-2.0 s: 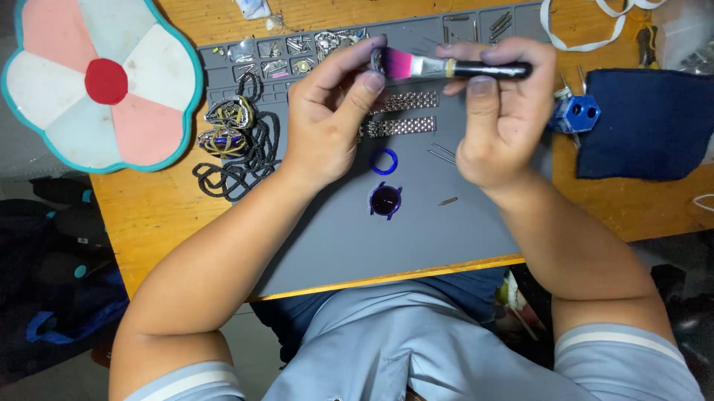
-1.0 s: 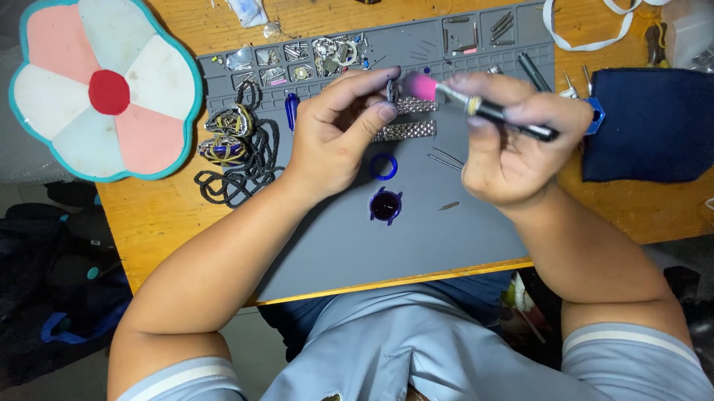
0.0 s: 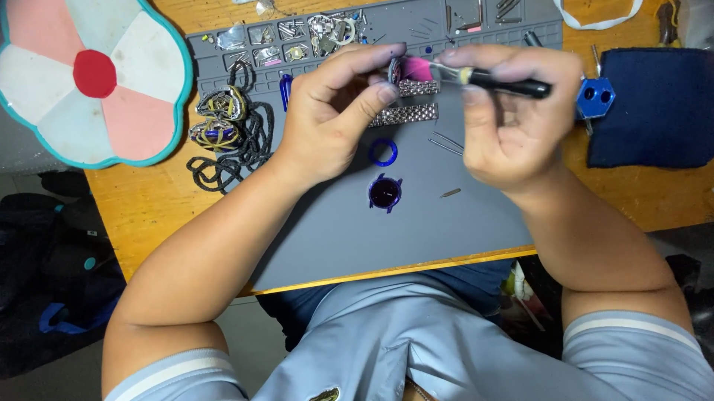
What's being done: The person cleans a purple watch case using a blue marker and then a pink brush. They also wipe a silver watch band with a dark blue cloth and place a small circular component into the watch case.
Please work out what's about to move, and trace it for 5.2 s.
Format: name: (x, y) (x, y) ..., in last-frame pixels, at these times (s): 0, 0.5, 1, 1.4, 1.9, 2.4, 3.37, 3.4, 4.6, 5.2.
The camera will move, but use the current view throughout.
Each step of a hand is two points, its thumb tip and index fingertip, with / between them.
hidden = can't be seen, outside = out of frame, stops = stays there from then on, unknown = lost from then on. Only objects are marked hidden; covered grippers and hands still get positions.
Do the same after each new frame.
pink-bristled brush with black handle: (471, 76) (466, 81) (467, 87) (458, 91) (463, 99) (493, 86) stops
small round silver watch case back: (394, 71) (396, 75) (396, 88) (397, 96) (404, 97) (411, 95) (411, 92) (411, 92) (404, 80) (403, 84)
left hand: (394, 90)/(398, 52) (394, 90)/(401, 56) (402, 100)/(401, 66) (408, 101)/(402, 67) (411, 103)/(396, 47) (409, 104)/(398, 54) (410, 114)/(373, 45) (408, 113)/(371, 43) (398, 99)/(396, 66) (400, 101)/(402, 68)
right hand: (472, 91)/(507, 84) (464, 96)/(499, 85) (475, 91)/(511, 77) (459, 99)/(491, 87) (467, 101)/(502, 86) (482, 94)/(521, 80) (493, 91)/(536, 75) (491, 94)/(536, 79) (484, 98)/(503, 84) (480, 92)/(501, 80)

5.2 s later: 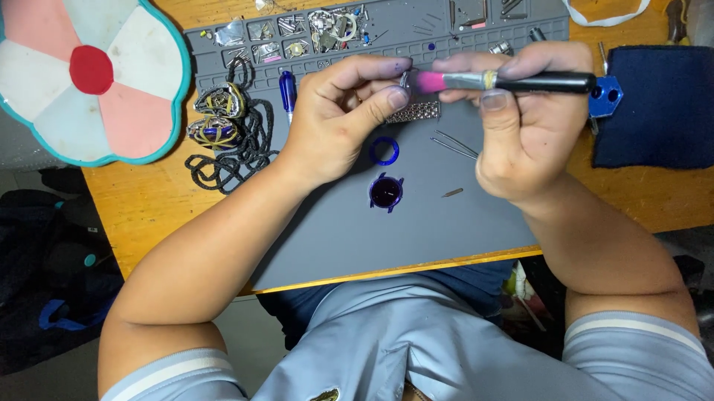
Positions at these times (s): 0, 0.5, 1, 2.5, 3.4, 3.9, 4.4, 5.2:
pink-bristled brush with black handle: (496, 80) (473, 91) (467, 102) (485, 92) (473, 107) (482, 94) (501, 105) (471, 122)
small round silver watch case back: (405, 81) (400, 72) (397, 71) (416, 93) (402, 82) (408, 83) stops
left hand: (401, 99)/(404, 65) (395, 91)/(397, 58) (392, 90)/(393, 58) (411, 111)/(415, 84) (398, 96)/(402, 62) (402, 100)/(405, 67) (405, 103)/(409, 71) (404, 104)/(409, 72)
right hand: (485, 90)/(506, 79) (467, 98)/(486, 83) (463, 109)/(478, 98) (476, 98)/(493, 87) (469, 109)/(489, 94) (441, 104)/(491, 82) (456, 97)/(495, 87) (429, 113)/(460, 109)

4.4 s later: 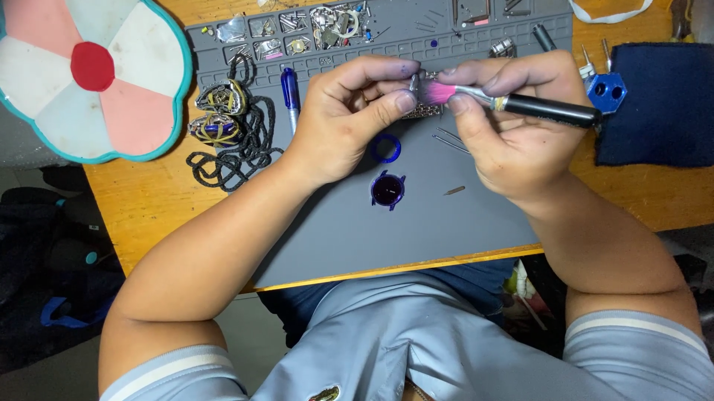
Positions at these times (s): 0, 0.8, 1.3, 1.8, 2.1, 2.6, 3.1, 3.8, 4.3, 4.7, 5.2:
pink-bristled brush with black handle: (504, 104) (474, 120) (491, 125) (491, 106) (499, 105) (503, 98) (482, 115) (487, 120) (490, 112) stops
right hand: (459, 95)/(498, 85) (432, 111)/(463, 107) (445, 109)/(477, 113) (446, 94)/(477, 92) (453, 90)/(483, 88) (456, 84)/(486, 88) (446, 94)/(473, 102) (443, 100)/(480, 107) (447, 99)/(476, 96) (449, 95)/(482, 96) (445, 100)/(481, 93)

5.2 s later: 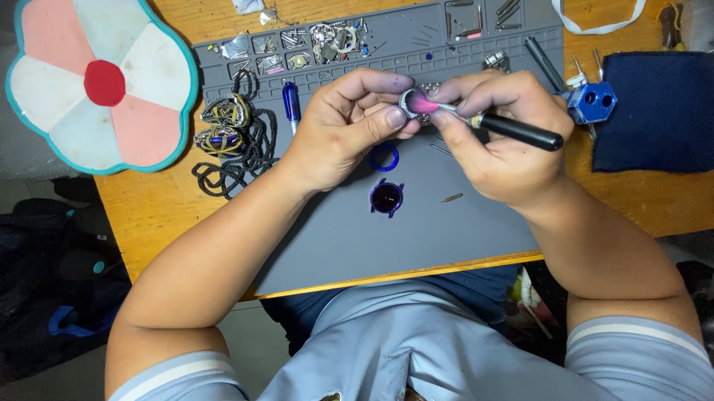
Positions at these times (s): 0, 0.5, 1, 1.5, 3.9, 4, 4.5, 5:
pink-bristled brush with black handle: (480, 120) (471, 135) (473, 136) (492, 128) hidden hidden hidden hidden
small round silver watch case back: (412, 104) (407, 98) (407, 99) (411, 103) (437, 148) (437, 147) (414, 167) (406, 213)
dark blue cloth: (656, 113) (656, 113) (656, 113) (656, 113) (656, 113) (656, 113) (683, 118) outside
left hand: (398, 119)/(406, 85) (401, 117)/(404, 83) (398, 113)/(408, 84) (400, 115)/(408, 85) (429, 156)/(440, 131) (428, 155)/(439, 129) (394, 187)/(407, 137) (384, 221)/(410, 196)
right hand: (436, 112)/(469, 105) (427, 121)/(454, 123) (426, 131)/(455, 125) (438, 119)/(473, 117) (628, 121)/(666, 126) (628, 121)/(666, 126) (629, 125)/(634, 119) outside

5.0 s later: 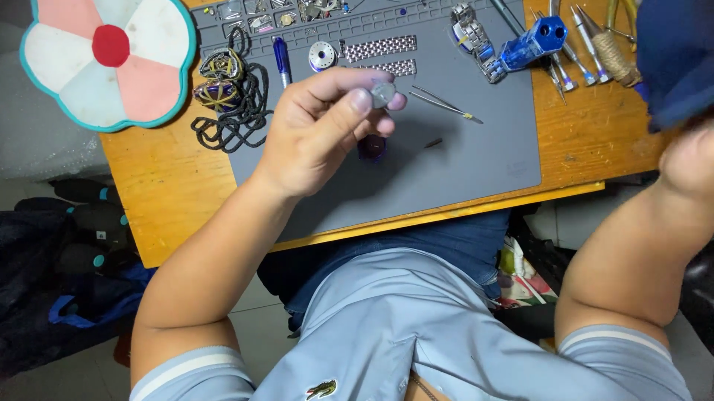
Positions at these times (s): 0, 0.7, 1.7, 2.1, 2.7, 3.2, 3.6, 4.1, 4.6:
small round silver watch case back: (383, 95) (376, 85) (395, 85) hidden hidden hidden (377, 87) (375, 88) (372, 91)
dark blue cloth: (678, 61) (359, 66) (380, 100) (370, 108) (379, 116) (372, 126) (374, 116) (374, 121) (370, 126)
left hand: (363, 101)/(385, 81) (366, 94)/(370, 83) (362, 107)/(367, 78) (363, 89)/(360, 92) (364, 95)/(372, 79) (365, 109)/(365, 87) (346, 103)/(363, 84) (352, 108)/(367, 80) (361, 112)/(362, 92)
right hand: outside (384, 79)/(390, 70) (408, 70)/(403, 71) (385, 87)/(389, 84) (387, 83)/(388, 74) (386, 83)/(384, 78) (391, 81)/(399, 65) (381, 89)/(383, 71) (383, 88)/(386, 77)

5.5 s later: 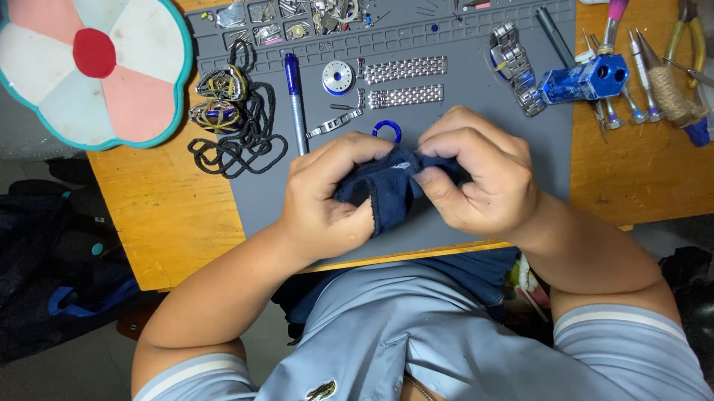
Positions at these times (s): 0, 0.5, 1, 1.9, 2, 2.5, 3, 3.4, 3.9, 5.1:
dark blue cloth: (394, 186) (393, 193) (393, 190) (374, 177) (374, 180) (390, 174) (393, 173) (398, 173) (395, 180) (415, 178)
left hand: (395, 183)/(392, 157) (386, 188)/(386, 170) (361, 196)/(395, 163) (352, 150)/(352, 131) (350, 149)/(354, 131) (366, 174)/(376, 144) (371, 166)/(395, 137) (372, 165)/(387, 132) (374, 166)/(387, 151) (387, 169)/(396, 153)
right hand: (423, 170)/(427, 155) (426, 182)/(420, 162) (429, 181)/(420, 156) outside outside (463, 189)/(466, 206) (410, 167)/(424, 128) (415, 152)/(420, 139) (415, 155)/(409, 142) (428, 150)/(430, 142)

